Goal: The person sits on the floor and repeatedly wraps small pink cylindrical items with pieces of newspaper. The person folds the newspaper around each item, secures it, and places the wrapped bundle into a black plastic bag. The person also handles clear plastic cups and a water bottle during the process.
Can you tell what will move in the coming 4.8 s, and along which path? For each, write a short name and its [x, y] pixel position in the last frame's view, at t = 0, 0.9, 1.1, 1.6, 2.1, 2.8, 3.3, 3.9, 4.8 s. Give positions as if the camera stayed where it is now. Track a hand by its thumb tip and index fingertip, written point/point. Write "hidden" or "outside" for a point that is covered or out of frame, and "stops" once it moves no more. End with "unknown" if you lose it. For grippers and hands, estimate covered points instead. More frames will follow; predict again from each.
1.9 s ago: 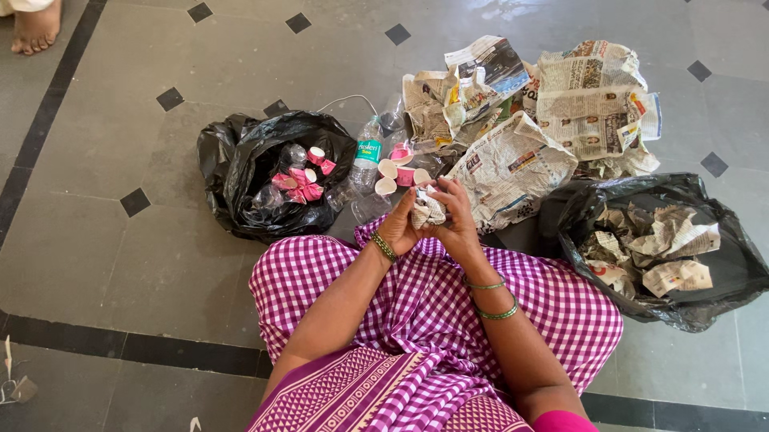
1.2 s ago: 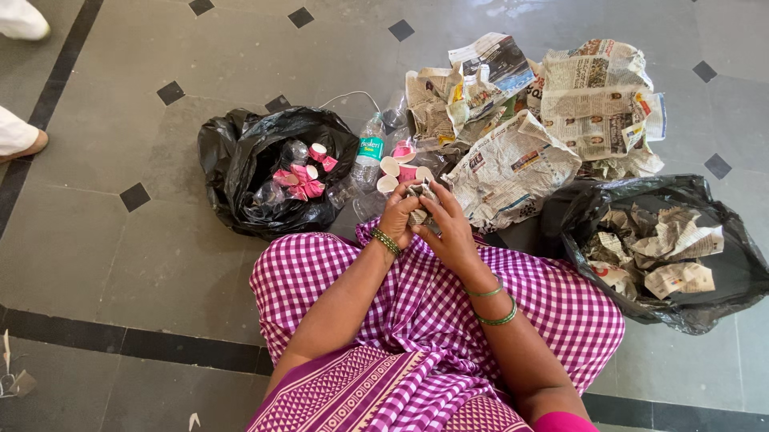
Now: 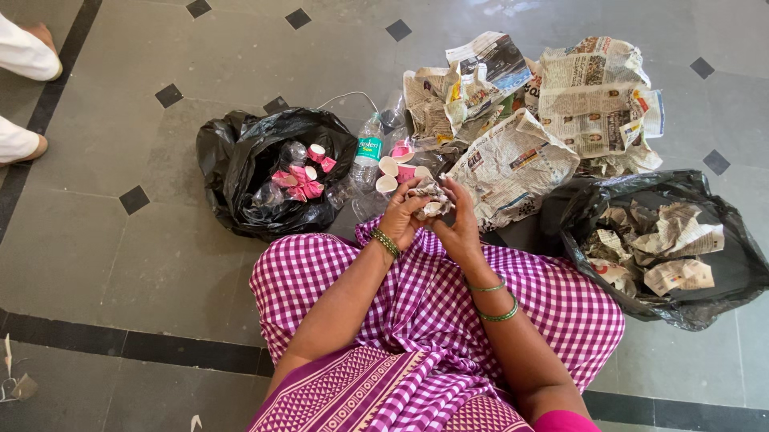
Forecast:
left hand: [425, 198]/[423, 179] [411, 182]/[436, 186] [410, 185]/[431, 180] [426, 198]/[420, 177] [437, 212]/[432, 180] [416, 187]/[441, 197] [426, 195]/[422, 181] [422, 186]/[423, 175] [435, 209]/[428, 180]
right hand: [432, 220]/[450, 180] [436, 214]/[435, 193] [430, 215]/[432, 193] [431, 224]/[444, 183] [425, 228]/[434, 192] [427, 214]/[442, 188] [412, 231]/[442, 180] [431, 212]/[441, 196] [414, 233]/[426, 188]

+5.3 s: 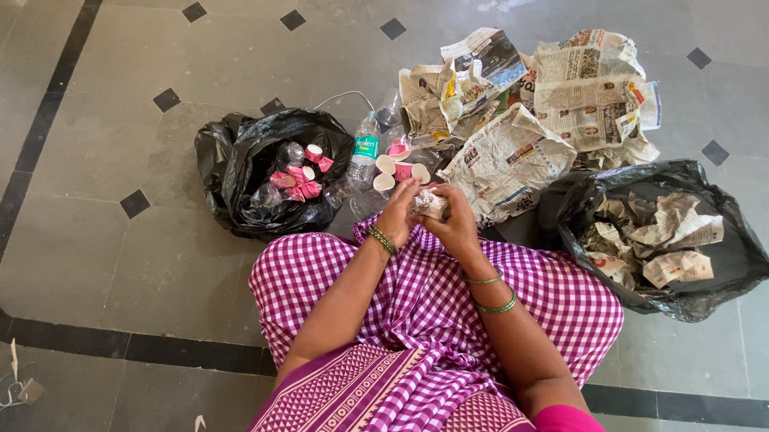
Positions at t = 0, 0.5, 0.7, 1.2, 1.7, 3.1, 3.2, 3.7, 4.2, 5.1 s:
crumpled newspaper ball: [430, 204] [423, 205] [421, 202] [426, 205] [437, 206] [420, 233] [419, 233] [427, 237] [421, 228] [428, 220]
left hand: [416, 184]/[424, 180] [415, 184]/[424, 183] [420, 189]/[421, 181] [437, 211]/[427, 172] [423, 198]/[438, 197] [421, 225]/[415, 210] [421, 224]/[415, 208] [433, 237]/[418, 210] [430, 223]/[429, 205] [436, 227]/[428, 199]
right hand: [422, 218]/[434, 191] [411, 225]/[426, 195] [410, 228]/[428, 187] [424, 220]/[427, 189] [425, 216]/[442, 188] [413, 259]/[425, 218] [414, 258]/[423, 217] [422, 256]/[424, 232] [419, 253]/[444, 204] [426, 233]/[443, 202]

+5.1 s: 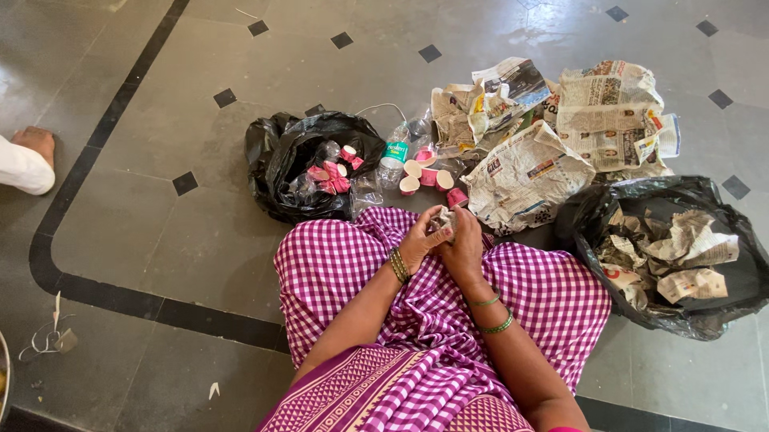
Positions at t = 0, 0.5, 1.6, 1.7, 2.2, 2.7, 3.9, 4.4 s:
crumpled newspaper ball: [441, 223] [437, 231] [651, 213] [649, 217] [622, 240] stops
small pink paper cup: [457, 197] [457, 197] [457, 197] [457, 197] [457, 197] hidden [439, 217] [440, 219]
left hand: [448, 229]/[443, 206] [438, 227]/[442, 211] [419, 217]/[428, 221] [419, 217]/[429, 222] [422, 215]/[430, 218] [421, 199]/[425, 200] [442, 213]/[440, 204] [445, 212]/[441, 206]
right hand: [438, 236]/[457, 206] [424, 248]/[449, 201] [625, 202]/[669, 206] [622, 205]/[684, 211] [501, 196]/[505, 182] [448, 204]/[450, 200] [440, 221]/[442, 208] [448, 218]/[444, 209]

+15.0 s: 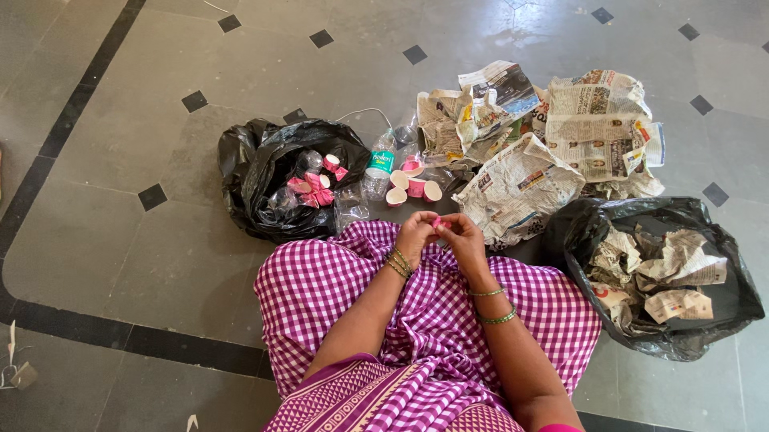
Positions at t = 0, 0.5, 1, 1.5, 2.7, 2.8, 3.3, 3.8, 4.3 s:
small pink paper cup: [439, 224] [433, 222] [374, 193] hidden [296, 173] stops
wrinkled newspaper sheet: [519, 188] [519, 188] [519, 188] [519, 188] [522, 187] [514, 182] [445, 185] [449, 188] [453, 194]
left hand: [434, 222]/[435, 217] [440, 226]/[437, 214] [374, 194]/[378, 186] [301, 164]/[304, 158] [415, 222]/[411, 205] [428, 216]/[421, 203] [396, 191]/[423, 195] [409, 210]/[409, 194] [414, 213]/[419, 201]
right hand: [438, 228]/[439, 220] [432, 234]/[438, 212] [426, 238]/[442, 207] [422, 239]/[433, 209] [447, 230]/[465, 207] [445, 224]/[459, 200] [409, 252]/[404, 232] [407, 251]/[407, 233] [454, 214]/[495, 200]

